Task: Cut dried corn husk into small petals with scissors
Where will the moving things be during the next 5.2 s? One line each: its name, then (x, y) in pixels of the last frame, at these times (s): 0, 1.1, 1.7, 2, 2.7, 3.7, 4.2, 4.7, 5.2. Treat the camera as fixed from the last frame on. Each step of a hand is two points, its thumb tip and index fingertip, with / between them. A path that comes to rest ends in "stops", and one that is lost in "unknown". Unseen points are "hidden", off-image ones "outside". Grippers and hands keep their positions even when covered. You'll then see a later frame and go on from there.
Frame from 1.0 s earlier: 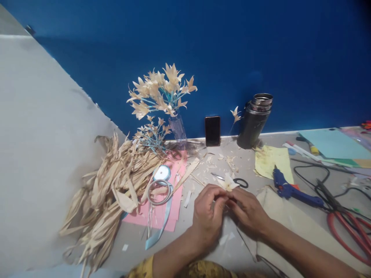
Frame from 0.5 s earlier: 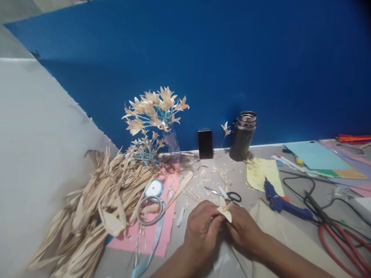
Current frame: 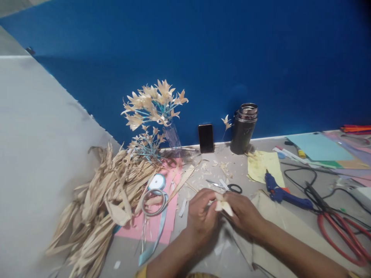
corn husk flower on thin stem: (223, 205) (217, 191) (212, 189) (203, 183) (211, 183) (192, 165) (223, 125) (226, 122) (227, 124)
left hand: (217, 201)/(223, 202) (216, 202)/(222, 207) (216, 200)/(221, 205) (215, 200)/(220, 203) (215, 201)/(221, 202) (204, 184)/(206, 184) (223, 148)/(227, 149) (221, 147)/(223, 145) (202, 203)/(210, 204)
right hand: (222, 205)/(221, 211) (221, 208)/(218, 212) (219, 206)/(218, 212) (219, 208)/(216, 213) (218, 211)/(219, 217) (218, 211)/(222, 220) (222, 206)/(219, 210) (223, 210)/(219, 211) (221, 210)/(224, 218)

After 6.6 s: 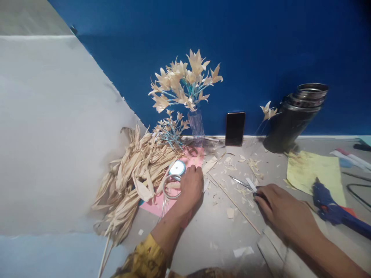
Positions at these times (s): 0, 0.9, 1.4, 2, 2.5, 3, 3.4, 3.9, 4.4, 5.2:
tapered dried corn husk strip: (208, 166) (252, 193) (241, 212) (255, 220) (251, 230) (254, 232) (255, 232) (257, 233) (255, 234) (258, 239)
left hand: (197, 176)/(201, 176) (242, 195)/(241, 209) (241, 191)/(240, 204) (247, 203)/(248, 217) (238, 189)/(238, 203) (238, 190)/(237, 203) (239, 189)/(235, 204) (244, 196)/(236, 212) (241, 192)/(239, 203) (253, 201)/(246, 207)
right hand: (259, 196)/(258, 197) (251, 198)/(250, 212) (242, 209)/(244, 225) (255, 190)/(256, 204) (249, 199)/(249, 205) (254, 195)/(253, 205) (254, 194)/(253, 203) (256, 193)/(254, 200) (252, 196)/(251, 204) (256, 191)/(257, 203)

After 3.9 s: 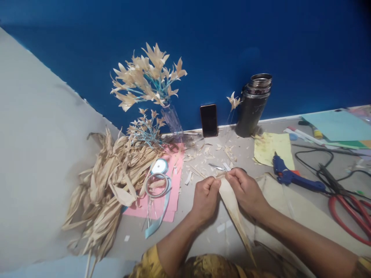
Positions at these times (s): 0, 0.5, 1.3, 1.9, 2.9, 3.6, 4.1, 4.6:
tapered dried corn husk strip: (232, 208) (230, 209) (233, 213) (228, 194) (232, 195) (228, 191) (229, 192) (224, 192)
left hand: (219, 179)/(214, 195) (216, 177)/(216, 186) (226, 183)/(222, 189) (223, 181)/(218, 191) (226, 185)/(222, 199) (221, 181)/(221, 193) (228, 188)/(227, 203) (218, 179)/(217, 188)
right hand: (228, 174)/(228, 181) (225, 178)/(226, 185) (228, 173)/(230, 183) (223, 179)/(227, 187) (225, 177)/(227, 181) (222, 180)/(232, 189) (225, 179)/(231, 187) (222, 182)/(229, 190)

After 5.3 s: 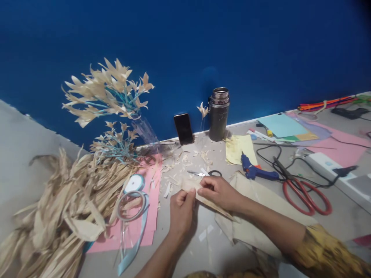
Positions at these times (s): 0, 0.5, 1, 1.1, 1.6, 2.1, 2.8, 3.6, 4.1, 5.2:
tapered dried corn husk strip: (203, 197) (195, 199) (157, 172) (160, 176) (169, 175) (189, 184) (196, 201) (198, 198) (195, 214) (192, 190)
thin wooden stick: hidden hidden (199, 203) (199, 201) (201, 178) (187, 196) (196, 180) (205, 166) (197, 180) (190, 193)
left hand: (195, 189)/(191, 208) (192, 198)/(194, 195) (154, 183)/(155, 185) (161, 186)/(161, 183) (169, 191)/(170, 183) (186, 188)/(187, 194) (201, 203)/(206, 219) (197, 195)/(194, 200) (194, 193)/(196, 198) (189, 192)/(188, 192)
right hand: (198, 190)/(201, 193) (198, 196)/(201, 199) (204, 200)/(206, 200) (204, 203)/(203, 203) (206, 182)/(214, 194) (194, 195)/(196, 203) (196, 201)/(197, 196) (202, 181)/(206, 183) (198, 190)/(205, 195) (197, 190)/(206, 202)

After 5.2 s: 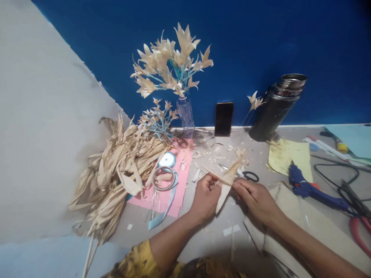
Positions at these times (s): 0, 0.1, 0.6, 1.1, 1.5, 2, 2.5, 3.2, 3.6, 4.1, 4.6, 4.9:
tapered dried corn husk strip: (227, 183) (226, 182) (225, 194) (226, 198) (232, 190) (230, 185) (229, 192) (223, 188) (233, 176) (226, 178) stops
thin wooden stick: (231, 185) (229, 190) (232, 186) (232, 189) (243, 178) (240, 193) (240, 185) (234, 187) (261, 172) (253, 177) (238, 191) (237, 191)
left hand: (224, 183)/(222, 183) (226, 186)/(222, 182) (233, 189)/(223, 181) (235, 190)/(230, 203) (237, 194)/(235, 205) (234, 190)/(234, 199) (238, 192)/(235, 203) (222, 181)/(222, 179) (196, 167)/(199, 167) (215, 179)/(216, 186) (225, 186)/(221, 183) (230, 185)/(233, 186)
right hand: (233, 184)/(240, 200) (230, 186)/(235, 200) (233, 188)/(223, 188) (236, 189)/(225, 182) (251, 173)/(243, 168) (234, 186)/(227, 187) (244, 178)/(236, 174) (231, 189)/(240, 199) (251, 175)/(257, 187) (250, 176)/(241, 180) (234, 183)/(234, 198) (233, 184)/(227, 190)

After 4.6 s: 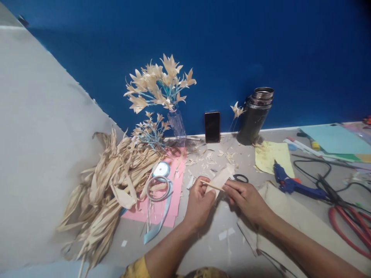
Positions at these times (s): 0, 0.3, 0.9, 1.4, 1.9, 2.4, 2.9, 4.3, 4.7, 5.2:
tapered dried corn husk strip: (218, 183) (216, 183) (225, 196) (223, 197) (218, 182) (221, 200) (221, 195) (207, 181) (197, 177) (191, 176)
thin wooden stick: (228, 193) (228, 194) (227, 193) (233, 192) (258, 179) (225, 197) hidden (276, 151) (224, 211) (212, 206)
left hand: (217, 190)/(213, 188) (220, 188)/(224, 189) (223, 188)/(228, 205) (227, 195)/(226, 211) (220, 189)/(223, 201) (222, 196)/(220, 210) (221, 197)/(224, 208) (213, 184)/(214, 189) (204, 178)/(206, 181) (202, 176)/(203, 183)
right hand: (224, 186)/(226, 201) (223, 187)/(219, 194) (223, 200)/(213, 193) (233, 187)/(222, 180) (245, 170)/(241, 160) (222, 198)/(222, 205) unknown

